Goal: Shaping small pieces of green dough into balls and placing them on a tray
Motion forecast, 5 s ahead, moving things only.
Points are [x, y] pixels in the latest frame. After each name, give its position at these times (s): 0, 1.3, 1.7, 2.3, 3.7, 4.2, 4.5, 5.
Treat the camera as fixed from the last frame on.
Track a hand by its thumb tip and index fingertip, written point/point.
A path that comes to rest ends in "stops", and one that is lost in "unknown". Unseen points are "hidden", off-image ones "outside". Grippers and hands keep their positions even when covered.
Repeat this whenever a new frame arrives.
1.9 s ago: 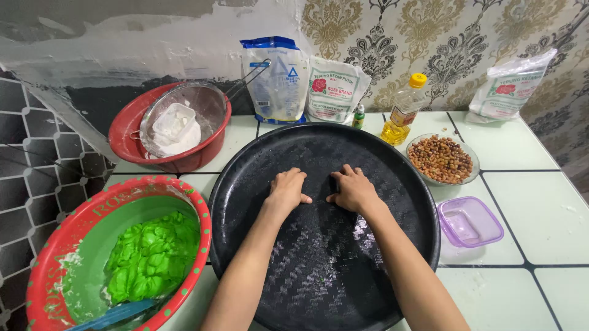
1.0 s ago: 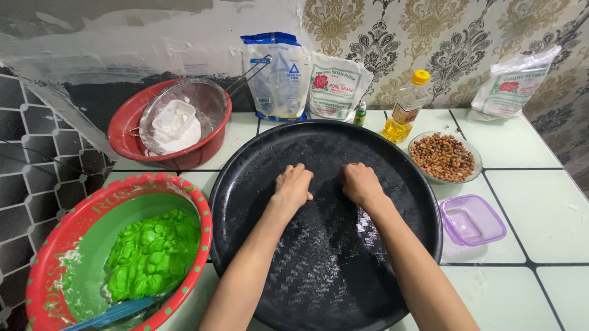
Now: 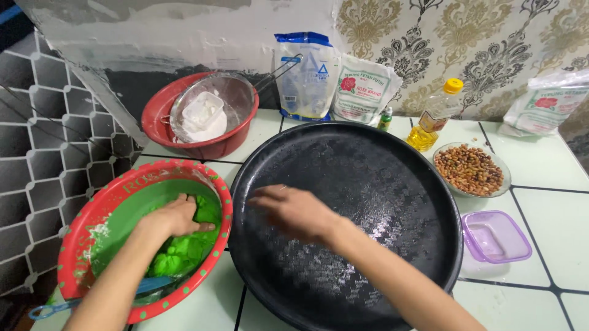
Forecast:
small piece of green dough: hidden hidden hidden hidden hidden [166, 204] [43, 165] [234, 175]
left hand: [214, 226]/[190, 199] [186, 231]/[187, 216] [163, 224]/[184, 205] [179, 230]/[181, 197] [162, 199]/[176, 190] [163, 203]/[161, 208] [33, 157]/[65, 174] [230, 148]/[250, 157]
right hand: [269, 218]/[251, 202] [221, 257]/[221, 230] [219, 250]/[216, 230] [220, 251]/[215, 231] [172, 228]/[171, 198] [170, 214]/[181, 208] [178, 219]/[178, 207] [276, 167]/[266, 150]

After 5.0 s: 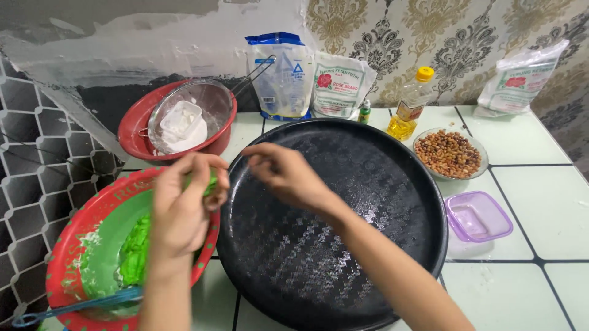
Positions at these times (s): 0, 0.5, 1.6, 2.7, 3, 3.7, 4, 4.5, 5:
small piece of green dough: [210, 183] [275, 169] [350, 168] [347, 176] [351, 188] [365, 163] [362, 170] [342, 169] [299, 165]
left hand: [203, 157]/[225, 164] [299, 157]/[299, 135] [323, 160]/[328, 149] [331, 178]/[339, 170] [326, 180]/[335, 179] [148, 227]/[151, 219] [166, 205]/[151, 188] [335, 169]/[337, 159] [287, 149]/[306, 164]
right hand: [256, 170]/[244, 155] [326, 170]/[320, 139] [350, 169]/[336, 151] [331, 183]/[321, 171] [343, 192]/[341, 197] [374, 159]/[360, 145] [359, 176]/[358, 156] [351, 172]/[343, 162] [378, 154]/[356, 145]

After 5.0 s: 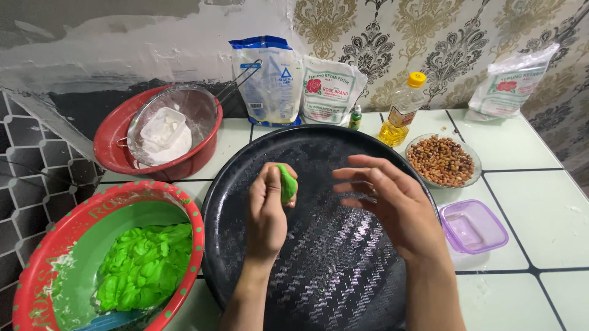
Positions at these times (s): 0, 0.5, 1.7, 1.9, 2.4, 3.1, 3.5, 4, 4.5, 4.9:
small piece of green dough: [287, 184] [273, 176] [336, 196] [324, 194] [282, 180] [306, 178] [334, 185] [318, 193] [314, 188] [325, 189]
left hand: [274, 168]/[294, 182] [283, 168]/[289, 189] [254, 172]/[308, 145] [309, 182]/[312, 148] [286, 170]/[297, 181] [311, 182]/[316, 174] [329, 199]/[299, 154] [321, 188]/[324, 184] [319, 201]/[316, 160] [332, 195]/[323, 186]
right hand: [372, 173]/[348, 161] [359, 173]/[338, 161] [337, 190]/[322, 185] [323, 196]/[321, 158] [345, 179]/[338, 155] [318, 180]/[301, 169] [330, 192]/[329, 159] [323, 205]/[321, 161] [346, 184]/[326, 154] [327, 193]/[312, 172]

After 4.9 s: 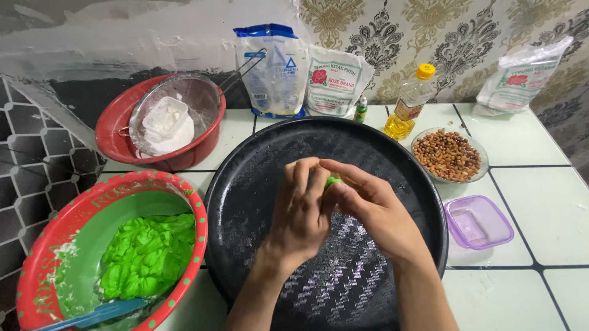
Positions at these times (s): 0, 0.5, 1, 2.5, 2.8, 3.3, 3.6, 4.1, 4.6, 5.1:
small piece of green dough: [332, 182] [339, 184] [327, 195] [331, 182] [338, 181] [329, 180] [304, 166] [338, 183] [340, 166] [313, 173]
left hand: [340, 188]/[330, 179] [328, 188]/[329, 150] [328, 188]/[335, 183] [312, 188]/[315, 145] [316, 197]/[328, 147] [315, 171]/[329, 168] [312, 174]/[308, 153] [339, 191]/[346, 166] [339, 186]/[338, 155] [310, 186]/[324, 163]
right hand: [334, 186]/[319, 165] [332, 192]/[349, 140] [324, 204]/[329, 146] [338, 188]/[323, 175] [338, 185]/[352, 140] [342, 180]/[337, 156] [337, 189]/[329, 144] [332, 193]/[346, 143] [350, 172]/[365, 136] [330, 186]/[329, 152]

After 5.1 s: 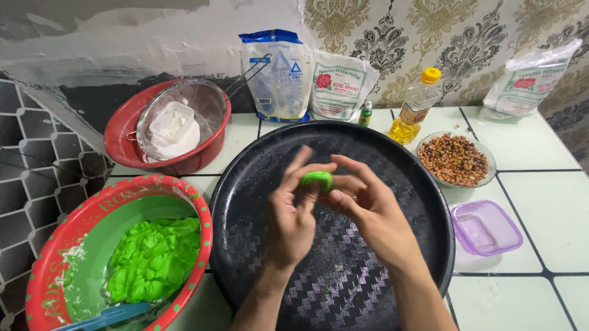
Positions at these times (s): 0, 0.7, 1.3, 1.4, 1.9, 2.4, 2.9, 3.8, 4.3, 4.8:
small piece of green dough: [317, 179] [336, 197] [302, 176] [307, 184] [330, 189] [331, 174] [321, 184] [328, 204] [308, 209] [326, 216]
left hand: [314, 192]/[328, 170] [331, 196]/[336, 185] [305, 169]/[306, 157] [313, 179]/[315, 171] [337, 188]/[339, 178] [339, 197]/[329, 157] [313, 186]/[325, 178] [321, 179]/[340, 163] [303, 177]/[298, 155] [384, 276]/[347, 194]
right hand: [334, 193]/[333, 158] [338, 204]/[348, 165] [364, 177]/[357, 138] [350, 180]/[348, 149] [328, 200]/[339, 160] [375, 172]/[348, 150] [336, 191]/[318, 166] [329, 195]/[348, 152] [342, 182]/[321, 179] [375, 166]/[362, 135]

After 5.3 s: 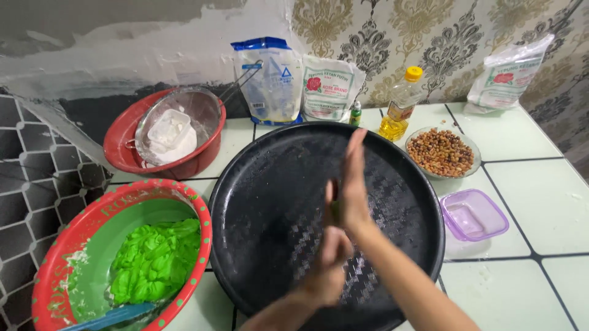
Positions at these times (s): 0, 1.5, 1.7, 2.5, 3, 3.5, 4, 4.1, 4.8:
small piece of green dough: [335, 210] [313, 178] [320, 176] [321, 165] [319, 172] [337, 156] [329, 167] [326, 178] [341, 238]
left hand: [343, 248]/[347, 250] [322, 177]/[322, 165] [319, 168]/[311, 148] [289, 157]/[317, 155] [325, 178]/[322, 165] [333, 184]/[300, 132] [324, 173]/[332, 158] [326, 183]/[314, 150] [313, 191]/[304, 179]
right hand: [361, 152]/[362, 130] [340, 158]/[331, 137] [312, 187]/[314, 153] [341, 162]/[341, 140] [330, 168]/[322, 148] [334, 167]/[345, 137] [329, 170]/[322, 154] [333, 179]/[325, 172] [439, 202]/[430, 206]

